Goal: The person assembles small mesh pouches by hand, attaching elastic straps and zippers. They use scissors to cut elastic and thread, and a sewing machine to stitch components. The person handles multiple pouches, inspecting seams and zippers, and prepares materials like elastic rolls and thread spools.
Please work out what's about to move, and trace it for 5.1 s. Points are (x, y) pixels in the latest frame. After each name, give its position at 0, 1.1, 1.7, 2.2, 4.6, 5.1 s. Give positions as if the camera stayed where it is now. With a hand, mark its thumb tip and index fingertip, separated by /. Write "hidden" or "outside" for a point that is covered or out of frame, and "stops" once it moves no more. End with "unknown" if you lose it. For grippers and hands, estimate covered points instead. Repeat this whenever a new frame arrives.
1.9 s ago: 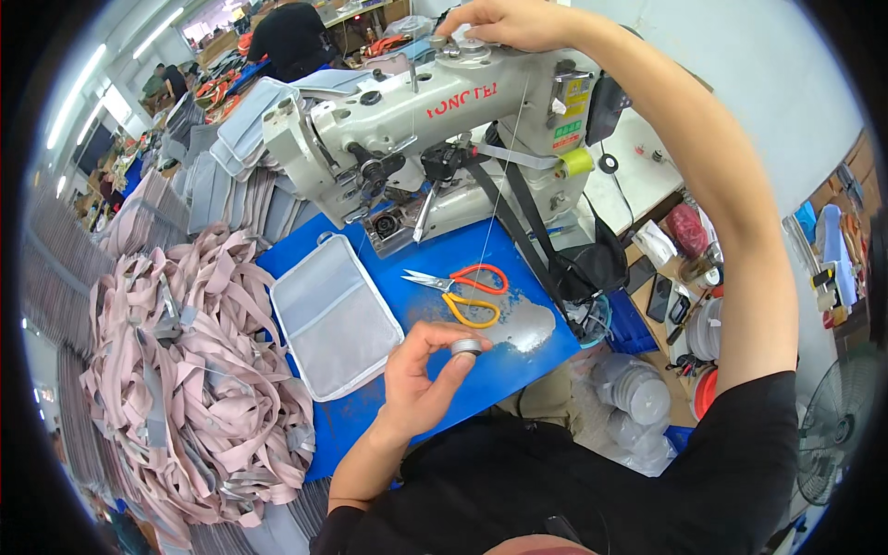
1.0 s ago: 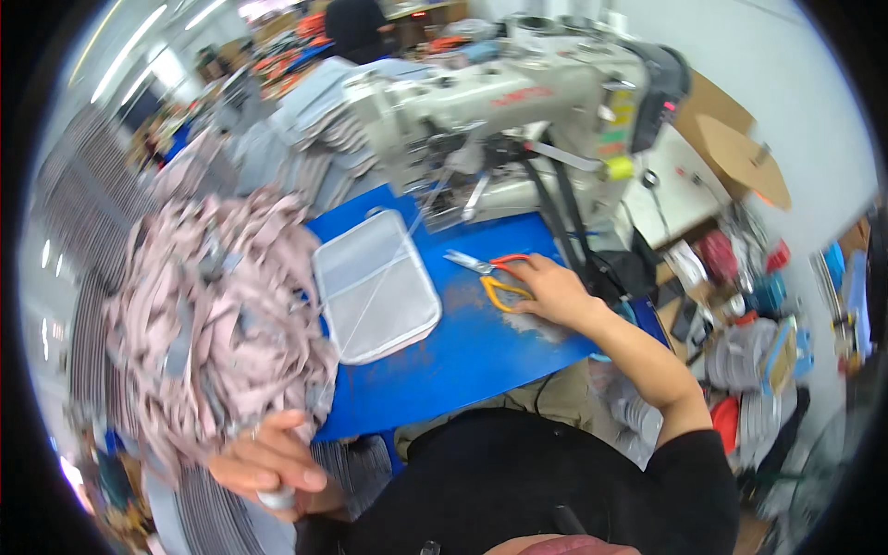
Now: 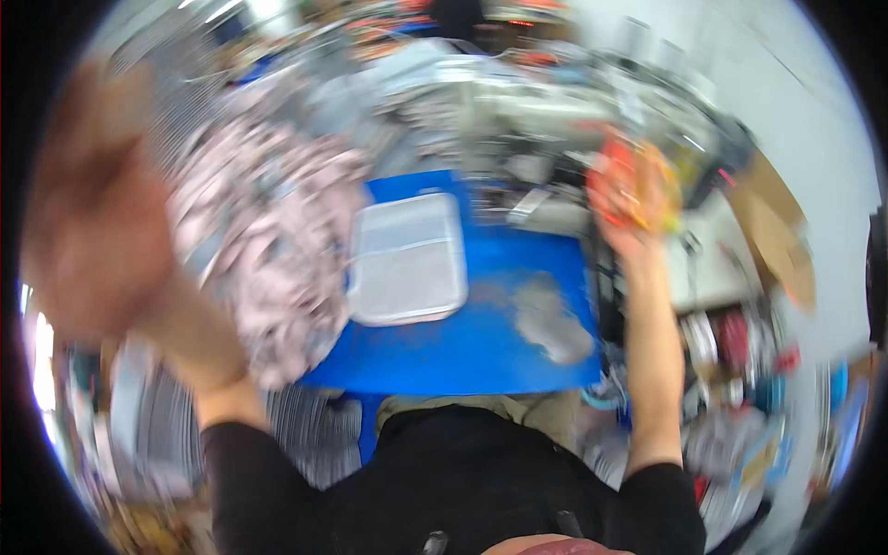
small metal thread bobbin: hidden (502, 249) hidden hidden (501, 199) (501, 199)
scissors with red and yellow handles: (633, 166) (527, 322) stops
right hand: (657, 165)/(619, 150) (508, 258)/(511, 248) (506, 204)/(507, 195) (511, 192)/(516, 185) unknown

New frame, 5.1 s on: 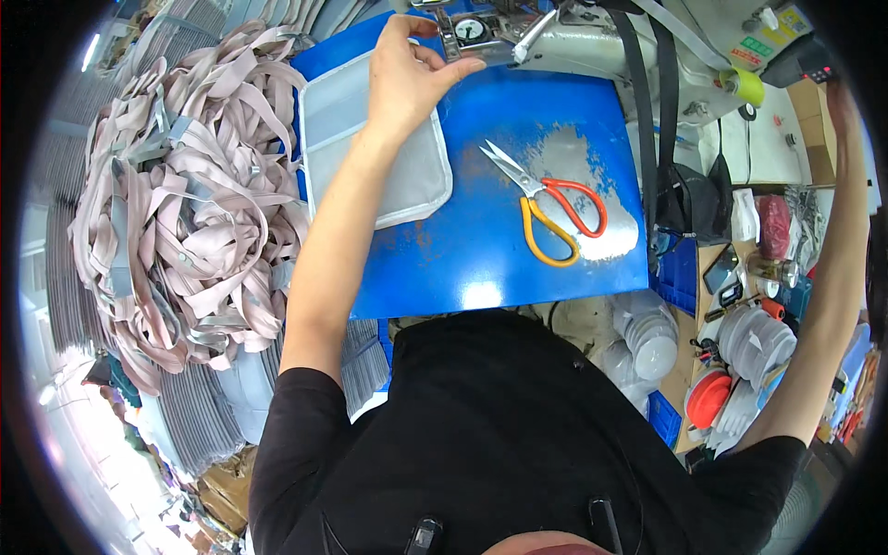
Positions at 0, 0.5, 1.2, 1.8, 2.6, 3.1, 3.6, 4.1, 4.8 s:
blue and beige pouch with green mesh: hidden hidden hidden hidden (787, 413) (796, 399) (714, 394) (534, 287) (434, 279)
left hand: (476, 62)/(431, 31) (457, 45)/(444, 40) (463, 72)/(458, 71) (434, 63)/(430, 51) (278, 80)/(296, 66) (503, 206)/(516, 189) (669, 301)/(685, 260) (457, 195)/(516, 198) (493, 214)/(486, 155)

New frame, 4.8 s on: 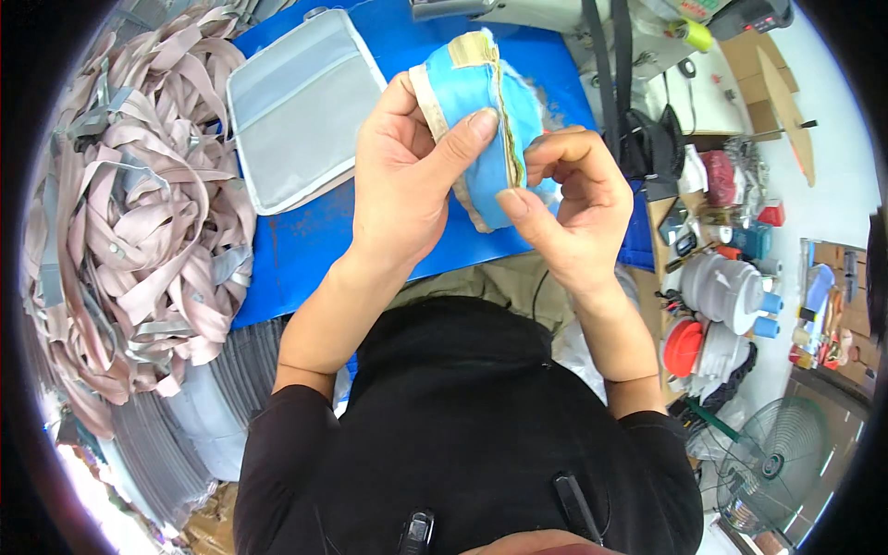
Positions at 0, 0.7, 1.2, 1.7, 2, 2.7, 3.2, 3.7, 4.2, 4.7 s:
blue and beige pouch with green mesh: (479, 125) (465, 169) (459, 207) (466, 218) (478, 219) (471, 246) (478, 237) (472, 242) (470, 240) (453, 247)
left hand: (490, 119)/(472, 69) (433, 108)/(447, 50) (443, 121)/(460, 106) (466, 157)/(488, 151) (491, 199)/(499, 163) (486, 192)/(512, 204) (483, 196)/(490, 201) (487, 229)/(516, 214) (496, 262)/(512, 224) (499, 221)/(520, 228)
right hand: (500, 195)/(528, 160) (556, 120)/(538, 131) (496, 125)/(503, 116) (512, 139)/(483, 149) (520, 131)/(494, 147) (522, 184)/(529, 213) (566, 195)/(555, 216) (561, 174)/(554, 200) (513, 187)/(524, 203) (514, 189)/(530, 201)

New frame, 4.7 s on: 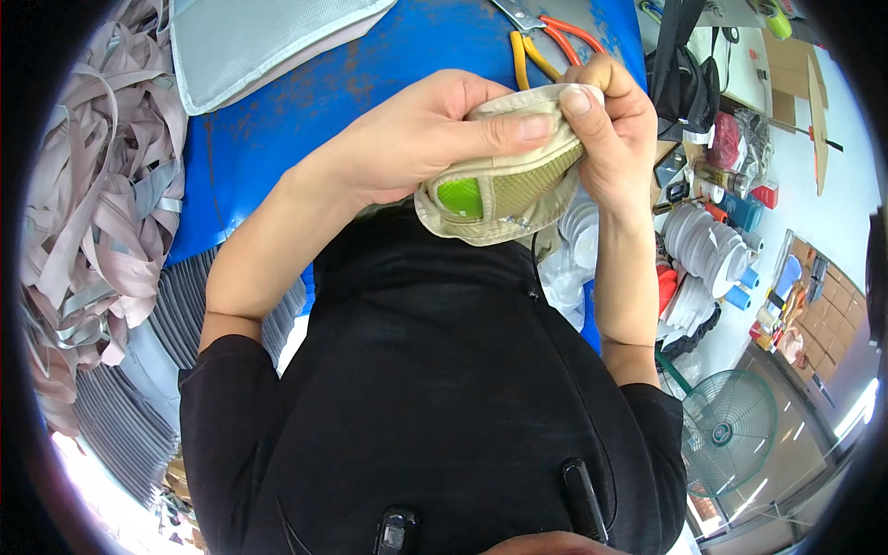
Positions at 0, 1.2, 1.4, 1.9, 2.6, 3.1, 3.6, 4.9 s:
blue and beige pouch with green mesh: (502, 166) (519, 160) (518, 159) (515, 157) (522, 172) (532, 171) (491, 147) (500, 125)
left hand: (539, 130)/(552, 142) (511, 210)/(535, 161) (508, 211)/(535, 159) (517, 235)/(530, 176) (516, 233)/(545, 179) (540, 201)/(568, 169) (455, 166)/(497, 111) (410, 137)/(449, 51)
right hand: (564, 92)/(577, 112) (561, 98)/(582, 110) (561, 96)/(578, 107) (584, 88)/(599, 106) (596, 76)/(594, 99) (599, 67)/(588, 89) (588, 72)/(588, 99) (587, 80)/(575, 79)

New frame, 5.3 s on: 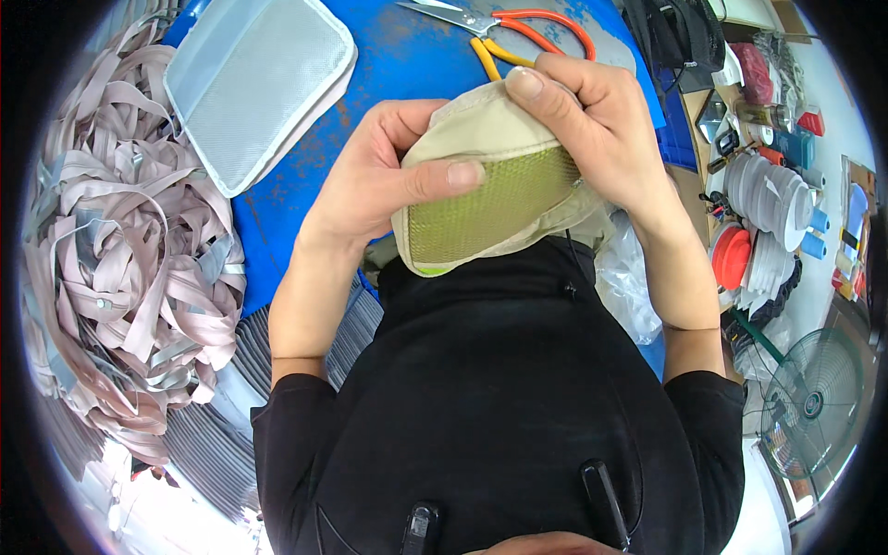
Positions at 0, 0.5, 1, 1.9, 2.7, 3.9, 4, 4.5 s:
blue and beige pouch with green mesh: (497, 180) (506, 172) (500, 173) (486, 175) (452, 144) (336, 178) stops
left hand: (470, 173)/(496, 133) (482, 138)/(473, 148) (465, 116)/(460, 134) (481, 124)/(430, 157) (437, 34)/(432, 17) (296, 154)/(240, 76) (289, 163)/(241, 75) (320, 157)/(239, 82)
right hand: (508, 90)/(546, 125) (531, 105)/(576, 125) (525, 107)/(557, 120) (527, 118)/(558, 117) (519, 136)/(510, 85) (287, 120)/(277, 102) (285, 122)/(273, 102) (281, 105)/(273, 99)

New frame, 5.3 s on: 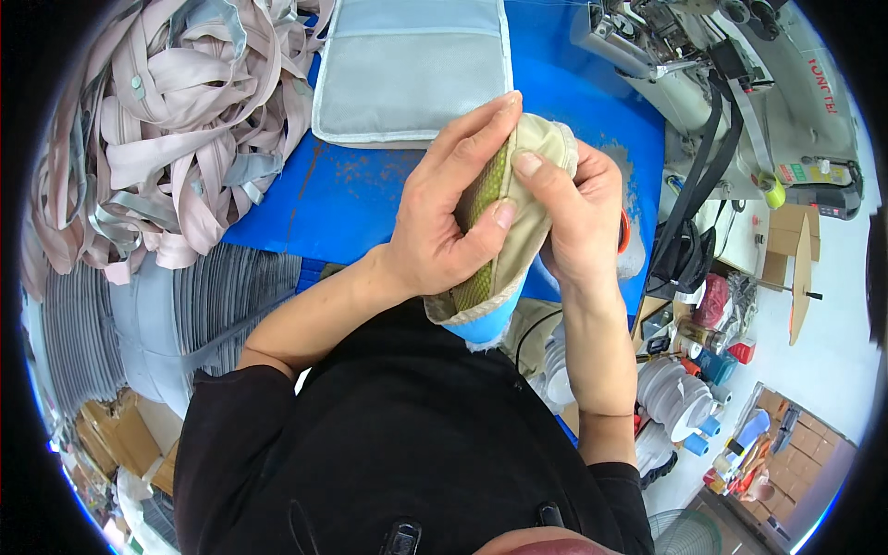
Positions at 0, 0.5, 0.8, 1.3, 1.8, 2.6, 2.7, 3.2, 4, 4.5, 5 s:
blue and beige pouch with green mesh: (502, 230) (498, 233) (499, 235) (500, 238) (500, 243) (497, 245) (499, 245) (515, 277) (628, 285) (632, 268) (700, 425)
right hand: (523, 155)/(508, 145) (514, 155)/(500, 148) (517, 157)/(501, 149) (518, 161)/(504, 154) (516, 165)/(502, 160) (515, 169)/(502, 159) (520, 171)/(505, 155) (538, 250)/(514, 221) (669, 309)/(678, 290) (647, 334)/(671, 322) (683, 439)/(678, 441)

